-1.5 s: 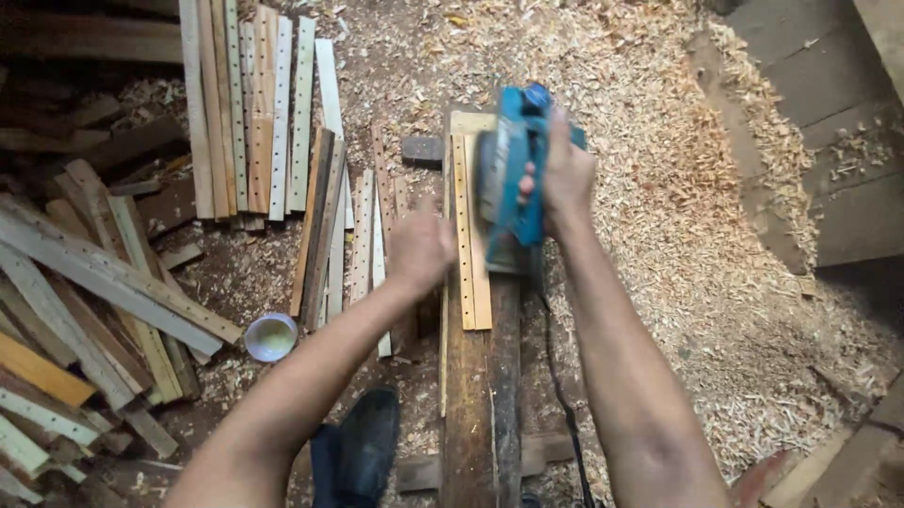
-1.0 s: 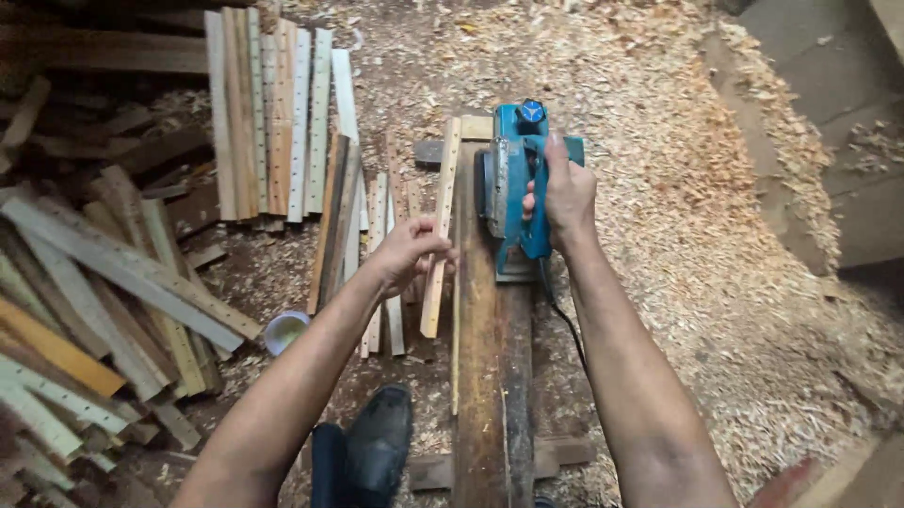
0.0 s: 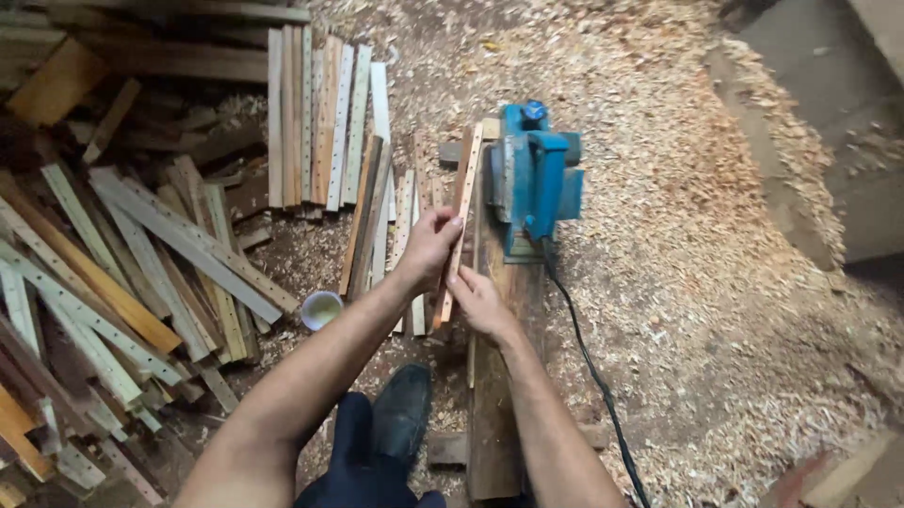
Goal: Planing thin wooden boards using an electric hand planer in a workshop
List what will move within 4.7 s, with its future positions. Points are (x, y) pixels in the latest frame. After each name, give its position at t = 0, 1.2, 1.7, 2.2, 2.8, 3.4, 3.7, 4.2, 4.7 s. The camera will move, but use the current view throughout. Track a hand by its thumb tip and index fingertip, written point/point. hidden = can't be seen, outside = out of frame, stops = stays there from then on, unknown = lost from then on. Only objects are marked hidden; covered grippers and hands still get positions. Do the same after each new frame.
blue electric hand planer: (533, 181) (533, 181) (553, 217) (570, 308) (527, 331) (521, 216) (531, 142) (567, 253) (558, 318)
pair of pale drilled wooden strips: (458, 226) (477, 204) (492, 189) (511, 227) (510, 218) (507, 242) (505, 253) (498, 221) (517, 226)
left hand: (467, 221)/(464, 213) (481, 213)/(474, 196) (473, 217)/(487, 208) (505, 229)/(519, 230) (495, 220)/(536, 206) (446, 176)/(471, 139) (471, 201)/(476, 193) (512, 253)/(490, 229) (524, 253)/(505, 248)
right hand: (449, 277)/(439, 275) (539, 214)/(525, 226) (617, 174)/(569, 195) (596, 280)/(573, 298) (539, 324)/(524, 355) (541, 179)/(521, 218) (560, 81)/(540, 121) (603, 208)/(576, 233) (602, 293)/(571, 308)

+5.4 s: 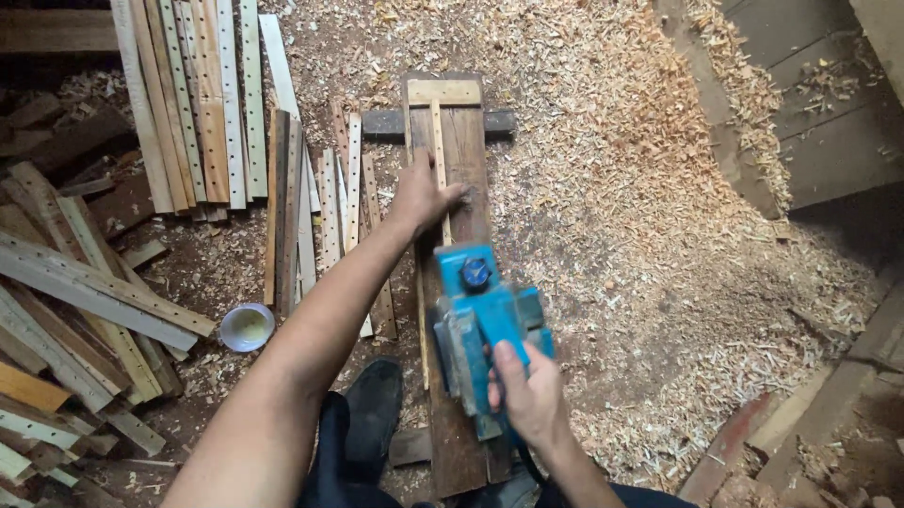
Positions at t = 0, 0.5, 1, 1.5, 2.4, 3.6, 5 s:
blue electric hand planer: (486, 339) (456, 240) (463, 165) (462, 291) (500, 153) (472, 157) (472, 157)
pair of pale drilled wooden strips: (441, 195) (437, 128) (437, 128) (440, 171) (426, 202) hidden hidden
left hand: (466, 189)/(437, 164) (390, 127)/(383, 133) (382, 160)/(383, 107) (394, 159)/(442, 112) (429, 256)/(427, 254) (270, 203)/(267, 198) (349, 248)/(327, 247)
right hand: (502, 351)/(488, 366) (475, 208)/(459, 242) (487, 107)/(467, 171) (480, 283)/(465, 314) (527, 88)/(505, 126) (323, 238)/(331, 232) (373, 266)/(389, 243)

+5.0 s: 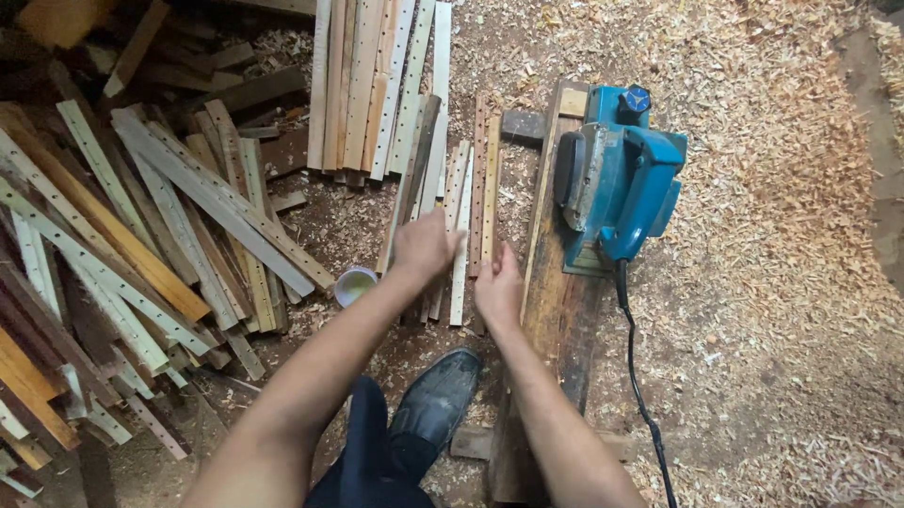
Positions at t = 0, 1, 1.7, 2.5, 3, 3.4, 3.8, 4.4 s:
blue electric hand planer: (617, 179) (617, 179) (617, 179) (617, 179) (617, 179) (610, 188) (642, 309) (565, 348)
yellow drilled wooden strip: (490, 190) (492, 182) (499, 174) stops
cream drilled wooden strip: hidden (515, 204) (531, 214) (540, 206) (570, 200) (564, 199) (601, 229) (606, 216)
brown drilled wooden strip: hidden hidden (492, 201) (517, 204) (545, 195) (544, 191) (580, 225) (586, 212)
left hand: (464, 240)/(442, 235) (495, 263)/(480, 249) (489, 257)/(483, 258) (504, 205)/(503, 191) (556, 217)/(535, 207) (543, 212)/(521, 201) (586, 236)/(575, 201) (596, 186)/(599, 164)
right hand: (483, 263)/(501, 244) (504, 269)/(493, 266) (511, 269)/(503, 266) (494, 270)/(496, 253) (576, 251)/(578, 235) (668, 143)/(629, 167) (705, 285)/(658, 296) (593, 362)/(569, 381)

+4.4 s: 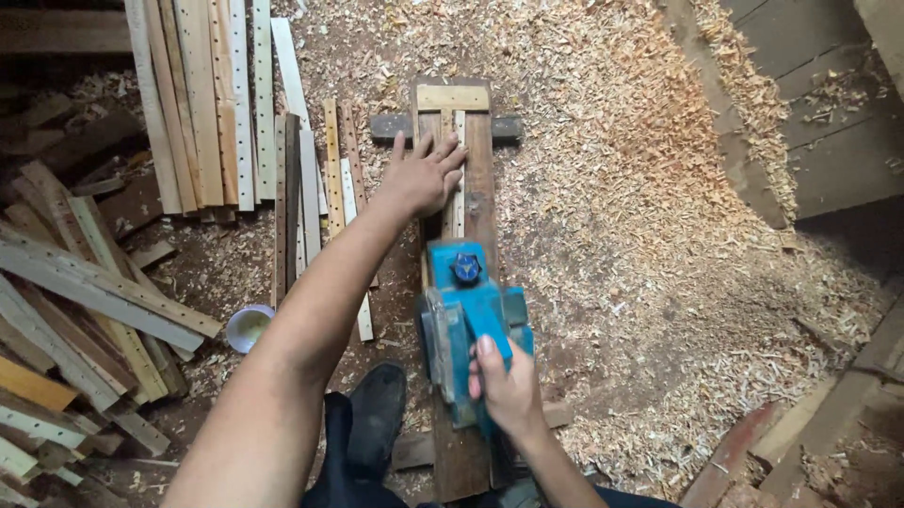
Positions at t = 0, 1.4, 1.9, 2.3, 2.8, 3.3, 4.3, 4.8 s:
blue electric hand planer: (472, 332) (530, 240) (518, 273) (495, 319) (468, 292) (453, 149) (475, 157) (481, 154)
cream drilled wooden strip: (459, 198) (425, 219) (416, 185) (459, 191) (454, 175) (459, 267) (376, 200) (338, 169)
brown drilled wooden strip: (446, 198) (420, 214) (410, 188) (446, 191) (442, 175) (446, 270) (373, 208) (337, 190)
left hand: (465, 170)/(467, 147) (435, 222)/(435, 225) (446, 240)/(461, 229) (431, 194)/(471, 169) (429, 179)/(465, 152) (368, 159)/(375, 111) (397, 225)/(381, 208) (355, 203)/(338, 188)
right hand: (485, 340)/(471, 363) (566, 203)/(537, 225) (549, 234)/(522, 258) (520, 305)/(495, 331) (480, 283)/(467, 312) (464, 95)/(453, 139) (491, 115)/(511, 112) (380, 229)/(375, 227)

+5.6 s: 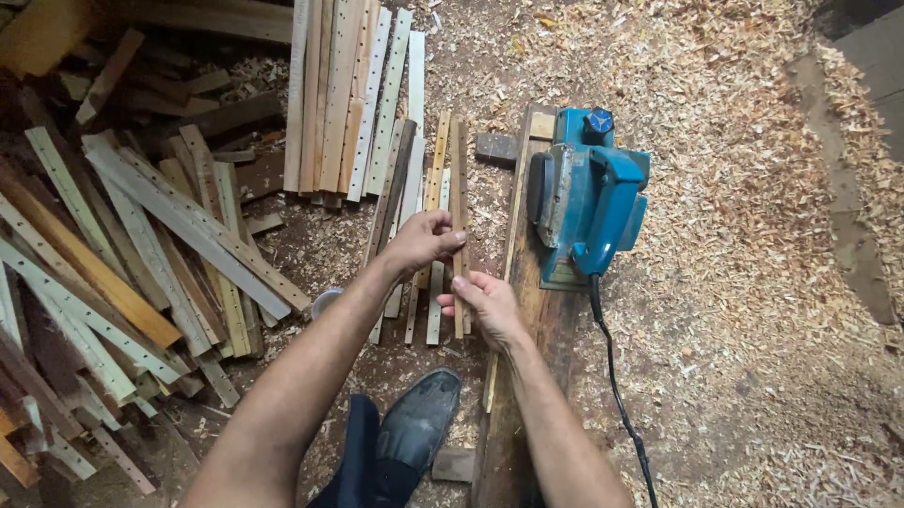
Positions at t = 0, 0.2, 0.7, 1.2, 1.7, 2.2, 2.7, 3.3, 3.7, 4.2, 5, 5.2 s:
yellow drilled wooden strip: (438, 167) (438, 167) (438, 167) (438, 167) (437, 187) (464, 214) (469, 215) (468, 211) hidden hidden hidden hidden
cream drilled wooden strip: (465, 223) (477, 227) (472, 226) (472, 229) (492, 211) (480, 210) hidden hidden hidden (478, 200) (471, 155) (471, 155)
brown drilled wooden strip: (456, 226) (455, 231) (461, 229) (462, 234) (463, 238) (456, 229) (449, 219) (412, 213) (420, 215) (418, 217) (422, 227) (434, 230)
reddish drilled wooden strip: (463, 194) (463, 194) (463, 194) (463, 194) (463, 194) (463, 194) (463, 194) (463, 194) (463, 194) (463, 194) (446, 212) (444, 223)
left hand: (463, 233)/(459, 225) (454, 232)/(457, 216) (456, 236)/(460, 217) (465, 242)/(458, 218) (432, 232)/(424, 230) (468, 247)/(466, 240) (460, 245)/(450, 235) (418, 231)/(408, 222) (429, 235)/(421, 225) (426, 235)/(420, 226) (435, 246)/(423, 226) (443, 252)/(431, 234)
right hand: (457, 279)/(455, 280) (469, 271)/(460, 270) (465, 277)/(459, 272) (463, 278)/(463, 276) (474, 274)/(490, 256) (485, 272)/(490, 258) (459, 284)/(459, 276) (457, 286)/(462, 282) (433, 282)/(448, 272) (468, 262)/(472, 255) (436, 301)/(444, 292) (421, 309)/(427, 296)

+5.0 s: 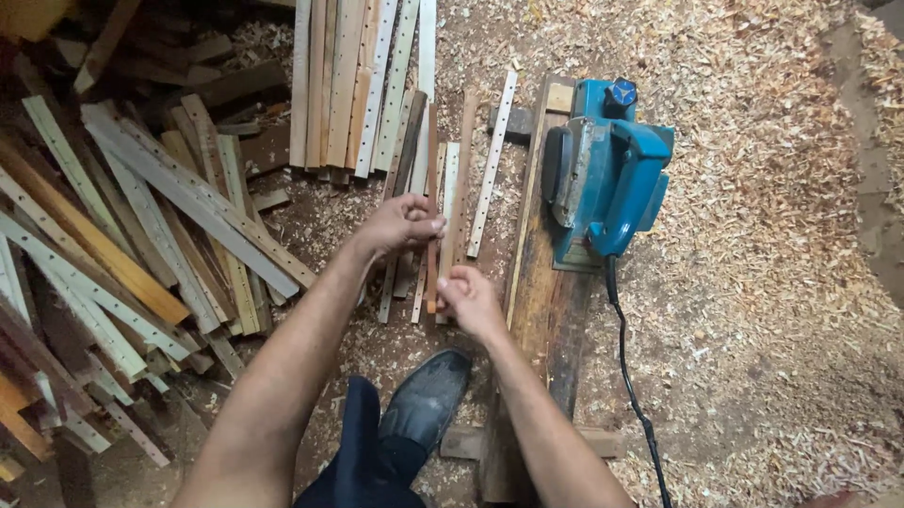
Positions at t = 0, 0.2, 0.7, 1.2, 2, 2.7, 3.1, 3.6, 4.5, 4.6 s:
blue electric hand planer: (606, 172) (606, 172) (606, 172) (606, 172) (606, 172) (606, 172) (606, 172) (603, 179) (567, 359) (567, 343)
yellow drilled wooden strip: hidden hidden (482, 162) (504, 128) stops
brown drilled wooden strip: (432, 206) (445, 209) (482, 152) (493, 90) stops
reddish drilled wooden strip: (458, 190) (458, 201) (463, 164) (452, 204) (482, 206) (491, 199) (501, 210) (603, 182) (661, 223) (648, 222)
dark brown wooden strip: hidden hidden hidden (437, 196) (436, 227) (458, 200) (466, 207) (505, 183) (550, 214) (549, 214)
left hand: (444, 226)/(433, 205) (453, 232)/(440, 213) (468, 235)/(440, 215) (436, 233)/(428, 232) (432, 234)/(433, 242) (460, 210)/(458, 199) (489, 220)/(468, 200) (524, 199)/(509, 190) (597, 196)/(592, 148) (594, 178)/(591, 148)
right hand: (444, 282)/(453, 273) (430, 291)/(435, 277) (469, 246)/(476, 240) (437, 261)/(438, 259) (471, 274)/(471, 270) (467, 282)/(468, 274) (463, 296)/(468, 288) (663, 125)/(629, 154) (592, 377)/(577, 405) (595, 357)/(570, 379)

